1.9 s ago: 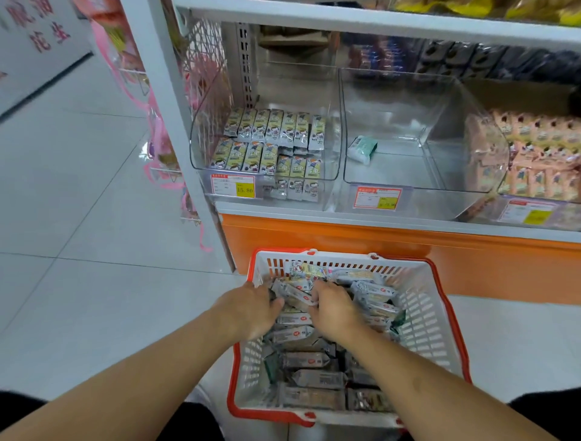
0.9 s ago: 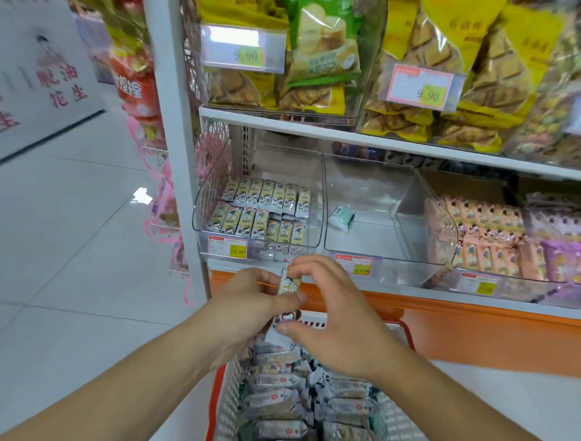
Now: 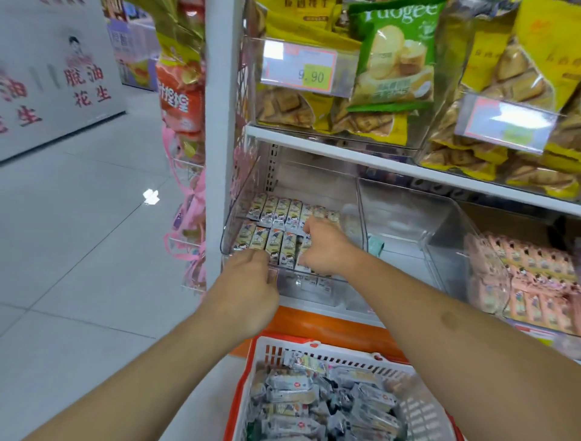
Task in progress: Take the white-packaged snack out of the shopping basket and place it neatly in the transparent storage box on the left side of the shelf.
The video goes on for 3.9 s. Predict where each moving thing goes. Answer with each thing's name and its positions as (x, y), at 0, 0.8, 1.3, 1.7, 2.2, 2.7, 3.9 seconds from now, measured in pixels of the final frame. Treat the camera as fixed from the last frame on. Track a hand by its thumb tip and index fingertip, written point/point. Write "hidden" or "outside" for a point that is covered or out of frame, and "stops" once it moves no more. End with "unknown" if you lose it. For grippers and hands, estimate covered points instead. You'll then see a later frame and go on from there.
white snack packet: hidden hidden hidden hidden (351, 407) (346, 347) (313, 250)
left hand: (267, 269)/(269, 263) (293, 304)/(295, 303) (277, 409)/(267, 383) (274, 404)/(267, 396) (354, 401)/(347, 410) (348, 340)/(337, 347) (278, 271)/(269, 256)
right hand: (309, 259)/(305, 234) (335, 296)/(330, 288) outside/(292, 440) outside/(306, 436) (371, 405)/(349, 377) (333, 372)/(343, 311) (320, 268)/(312, 247)

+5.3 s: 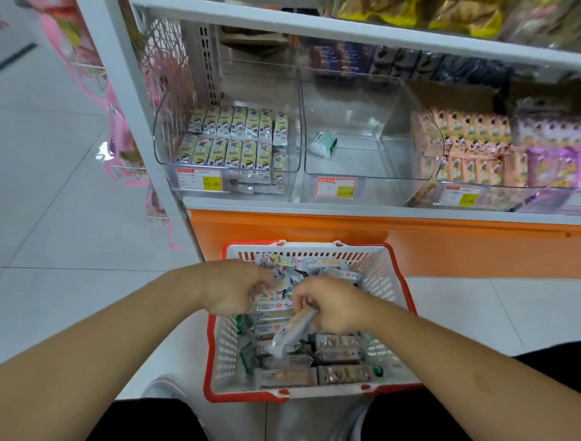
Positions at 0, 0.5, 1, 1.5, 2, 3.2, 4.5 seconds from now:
white snack packet: (293, 331) (284, 265) (278, 220) (274, 203) (270, 176) (281, 156) (280, 158)
left hand: (249, 308)/(273, 285) (280, 288)/(295, 227) (276, 255)/(293, 205) (287, 238)/(267, 154) (280, 210)/(274, 134) (279, 169)/(272, 135) (250, 307)/(235, 308)
right hand: (315, 327)/(300, 316) (299, 257)/(279, 236) (293, 225)/(290, 193) (280, 235)/(281, 188) (306, 203)/(303, 153) (329, 211)/(331, 163) (351, 337)/(342, 322)

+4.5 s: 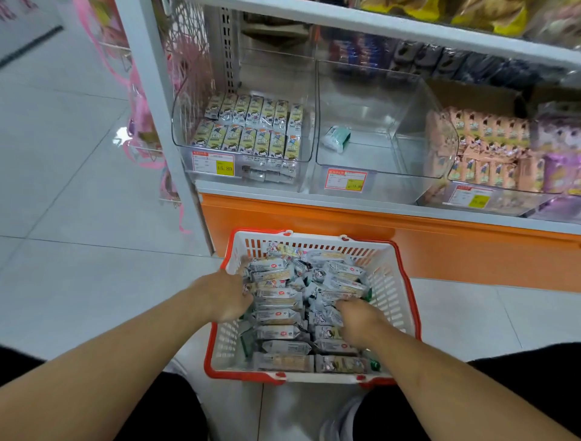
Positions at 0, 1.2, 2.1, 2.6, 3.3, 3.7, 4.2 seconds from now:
white snack packet: hidden (292, 189) (213, 93) (211, 97) stops
white snack packet: hidden hidden hidden hidden (267, 286) (290, 263) (282, 217)
left hand: (254, 291)/(239, 291) (275, 180)/(277, 188) (199, 98)/(208, 145) (209, 105)/(213, 140) (230, 281)/(231, 281) (296, 249)/(293, 259) (290, 203)/(281, 210)
right hand: (350, 329)/(342, 315) (283, 216)/(293, 159) (212, 108)/(211, 88) (236, 112)/(236, 99) (294, 305)/(282, 287) (307, 251)/(289, 243) (273, 233)/(277, 176)

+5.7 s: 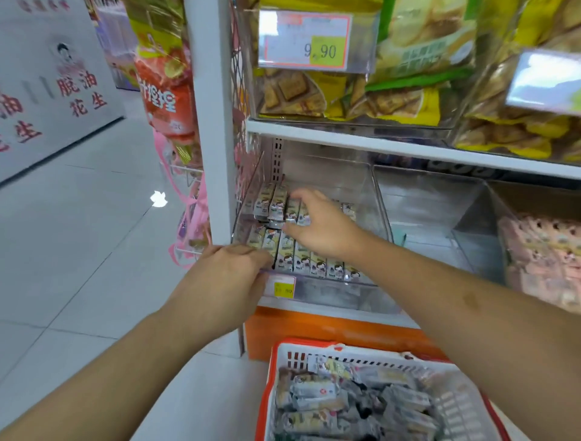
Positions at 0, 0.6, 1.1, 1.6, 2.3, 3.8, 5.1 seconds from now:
white snack packet: hidden hidden (312, 399) (339, 393) (341, 306) (293, 202) (293, 202)
left hand: (261, 271)/(271, 267) (283, 424)/(286, 372) (263, 437)/(267, 381) (376, 407)/(353, 385) (349, 287)/(344, 298) (327, 363)/(320, 363) (382, 420)/(376, 414)
right hand: (284, 224)/(292, 193) (347, 427)/(326, 374) (359, 426)/(331, 376) (388, 387)/(346, 369) (348, 347)/(356, 268) (378, 352)/(371, 354) (382, 409)/(347, 377)

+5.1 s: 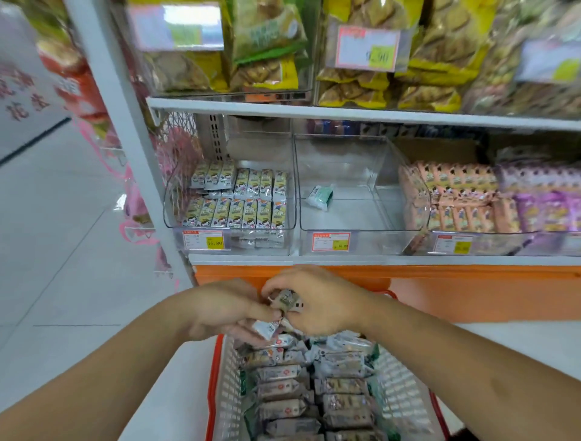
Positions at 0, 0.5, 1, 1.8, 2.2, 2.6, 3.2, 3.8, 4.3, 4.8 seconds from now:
white snack packet: (278, 312) (266, 269) (243, 210) (240, 173) stops
white snack packet: hidden hidden hidden hidden hidden (271, 340) (280, 342) (292, 300) (267, 258) (250, 172)
left hand: (283, 316)/(284, 318) (274, 285)/(267, 274) (205, 209)/(210, 204) (179, 239)/(210, 214) (201, 238)/(221, 220) (224, 346)/(236, 316) (219, 358)/(231, 334) (300, 298)/(291, 293) (270, 244)/(267, 256) (213, 220)/(203, 239)
right hand: (290, 314)/(264, 297) (259, 288)/(261, 241) (238, 222)/(245, 187) (240, 181)/(240, 158) (245, 198)/(237, 189) (305, 339)/(297, 325) (297, 353)/(289, 338) (307, 281)/(277, 263) (256, 284)/(254, 222) (239, 193)/(251, 156)

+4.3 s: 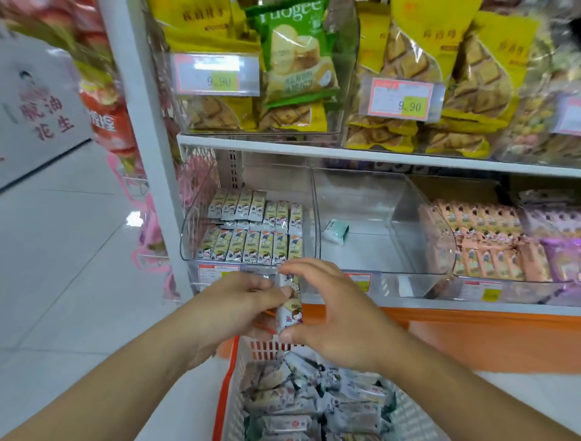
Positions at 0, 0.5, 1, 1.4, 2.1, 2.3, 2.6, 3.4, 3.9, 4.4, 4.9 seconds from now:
white snack packet: (289, 304) (269, 205) stops
white snack packet: hidden hidden hidden hidden hidden hidden (321, 366) (310, 309) (285, 244) (281, 207) (281, 213)
left hand: (292, 289)/(288, 300) (231, 256)/(218, 275) (234, 257)/(229, 271) (239, 262)/(238, 254) (261, 413)/(245, 386) (267, 400)/(249, 393) (311, 337)/(304, 351) (310, 306)/(304, 289) (257, 247)/(257, 247) (231, 251)/(214, 275) (234, 254)/(227, 275)
right hand: (277, 333)/(276, 263) (257, 226)/(270, 189) (259, 218)/(268, 185) (258, 212)/(257, 205) (364, 428)/(354, 396) (368, 426)/(365, 418) (334, 374)/(324, 361) (302, 341)/(302, 263) (274, 270)/(279, 210) (279, 216)/(285, 196) (278, 217)/(274, 189)

